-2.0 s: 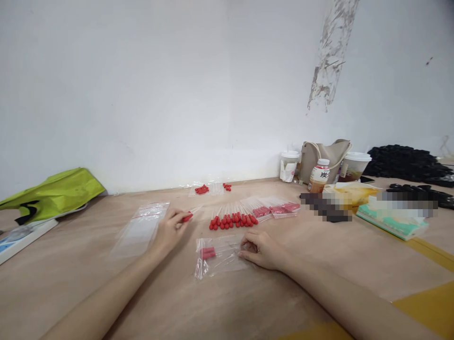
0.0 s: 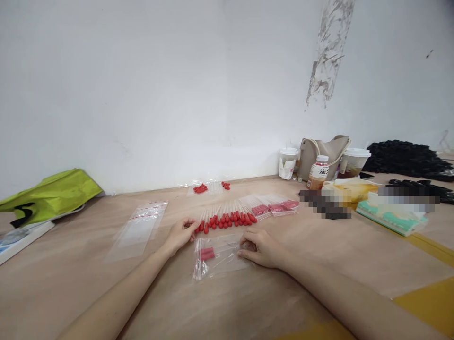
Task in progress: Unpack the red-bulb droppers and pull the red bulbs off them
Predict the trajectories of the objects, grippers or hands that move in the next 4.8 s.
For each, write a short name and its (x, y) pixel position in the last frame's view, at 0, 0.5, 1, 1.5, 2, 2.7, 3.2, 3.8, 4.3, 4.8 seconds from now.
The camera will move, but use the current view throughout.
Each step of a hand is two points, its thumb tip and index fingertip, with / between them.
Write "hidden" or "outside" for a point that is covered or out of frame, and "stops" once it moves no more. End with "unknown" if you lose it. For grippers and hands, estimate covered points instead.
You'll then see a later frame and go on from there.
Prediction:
clear zip bag: (221, 256) (221, 256) (219, 255) (220, 255) (220, 258) (220, 258) (221, 258) (212, 273) (135, 226) (136, 228)
bunch of red-bulb droppers: (212, 253) (212, 253) (210, 253) (159, 230) (201, 210) (205, 219) (203, 222) stops
left hand: (202, 220)/(199, 226) (197, 255)/(201, 250) (203, 257)/(201, 256) (148, 228)/(150, 222) (193, 220)/(202, 219) (202, 229)/(211, 226) (206, 237)/(212, 232) (203, 262)/(201, 250) (125, 227)/(133, 222) unknown
right hand: (240, 253)/(242, 248) (239, 254)/(239, 241) (239, 253)/(236, 245) (240, 255)/(237, 246) (240, 255)/(237, 246) (240, 254)/(237, 246) (240, 254)/(237, 246) (236, 271)/(228, 258) (280, 211)/(273, 207) (297, 203)/(298, 206)

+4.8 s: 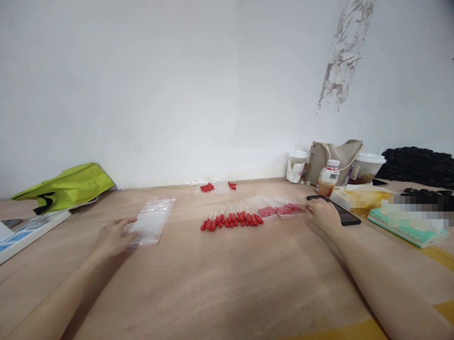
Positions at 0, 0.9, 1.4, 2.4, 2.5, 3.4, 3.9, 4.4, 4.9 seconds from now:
clear zip bag: (292, 207) (226, 273) (220, 275) (214, 273) (214, 273) (213, 274) (216, 267) (219, 261) (217, 259)
right hand: (305, 207)/(305, 209) (239, 245)/(241, 244) (237, 258)/(236, 240) (240, 256)/(240, 242) (240, 256)/(240, 245) (240, 255)/(242, 263) (243, 252)/(234, 256) (235, 277)/(228, 253) (240, 266)/(234, 256)

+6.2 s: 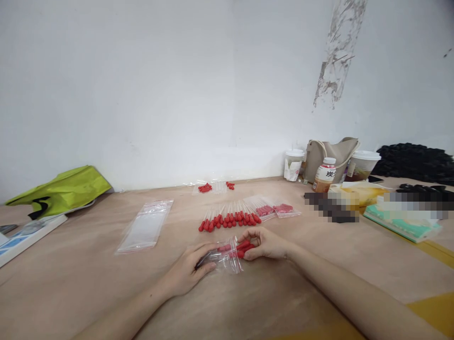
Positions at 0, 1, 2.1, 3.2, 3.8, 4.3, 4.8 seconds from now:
bunch of red-bulb droppers: (237, 251) (242, 246) (260, 213) (217, 217) stops
left hand: (214, 263)/(222, 246) (213, 261)/(219, 245) (210, 237)/(211, 232) (197, 221)/(194, 224) (199, 219)/(198, 226) (194, 220)/(194, 225) (212, 265)/(221, 247)
right hand: (248, 261)/(241, 243) (237, 244)/(240, 250) (264, 209)/(266, 207) (223, 215)/(213, 210) (220, 223)/(218, 211) (241, 242)/(241, 242) (230, 254)/(232, 251)

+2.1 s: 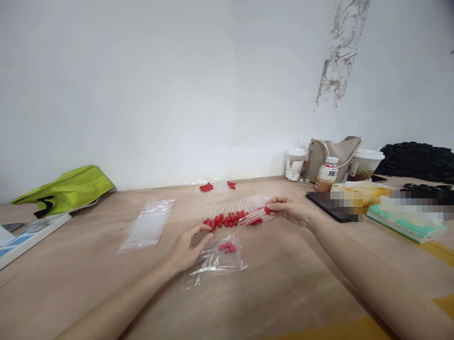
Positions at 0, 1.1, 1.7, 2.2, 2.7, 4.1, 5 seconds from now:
clear zip bag: (216, 263) (216, 263) (216, 263) (216, 263) (217, 260) (218, 263) (210, 273)
bunch of red-bulb droppers: (261, 212) (219, 216) stops
bunch of red-bulb droppers: (222, 249) (222, 249) (222, 249) (222, 249) (222, 249) (254, 198) (245, 213)
left hand: (211, 236)/(213, 231) (199, 221)/(196, 223) (201, 219)/(199, 225) (195, 219)/(196, 224) (214, 264)/(222, 246) (224, 264)/(236, 248) (218, 254)/(216, 248)
right hand: (266, 208)/(267, 206) (224, 215)/(215, 209) (221, 222)/(220, 210) (242, 241)/(242, 241) (232, 253)/(233, 250) (262, 197)/(260, 192) (248, 209)/(244, 205)

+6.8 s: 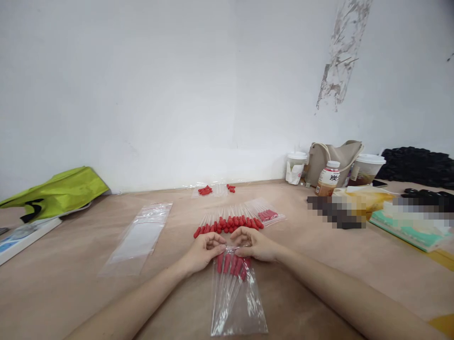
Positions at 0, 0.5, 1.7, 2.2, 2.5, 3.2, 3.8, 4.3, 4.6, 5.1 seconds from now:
clear zip bag: (236, 290) (238, 298) (240, 293) (232, 269) (232, 266) (233, 266) (234, 266) (234, 263) stops
bunch of red-bulb droppers: hidden hidden hidden hidden hidden hidden (225, 257) (219, 256) (200, 252) (177, 222)
left hand: (230, 246)/(226, 245) (231, 254)/(228, 259) (229, 251)/(220, 256) (218, 257)/(218, 264) (214, 264)/(219, 268) (224, 277)/(226, 265) (223, 272)/(223, 265) (220, 264)/(222, 262) (189, 249)/(192, 244) (182, 224)/(177, 223)
right hand: (234, 255)/(232, 241) (231, 257)/(231, 253) (233, 246)/(235, 239) (253, 252)/(244, 243) (247, 269)/(242, 253) (245, 284)/(239, 257) (245, 282)/(240, 258) (244, 281)/(241, 260) stops

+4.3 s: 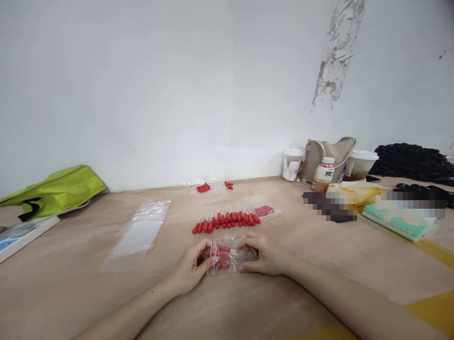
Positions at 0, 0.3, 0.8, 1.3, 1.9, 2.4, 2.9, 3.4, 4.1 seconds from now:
bunch of red-bulb droppers: (217, 250) (198, 246) (175, 218) (192, 226) (194, 224) (196, 222) (196, 225) stops
left hand: (218, 258)/(220, 255) (188, 243)/(190, 239) (180, 220)/(175, 219) (193, 237)/(189, 228) (194, 228)/(192, 228) (204, 225)/(200, 224) unknown
right hand: (241, 273)/(238, 253) (241, 272)/(238, 254) (242, 272)/(239, 254) (241, 272)/(239, 255) (241, 272)/(239, 254) (241, 273)/(239, 254) (241, 272)/(240, 255) (242, 272)/(239, 252) (242, 263)/(240, 253)

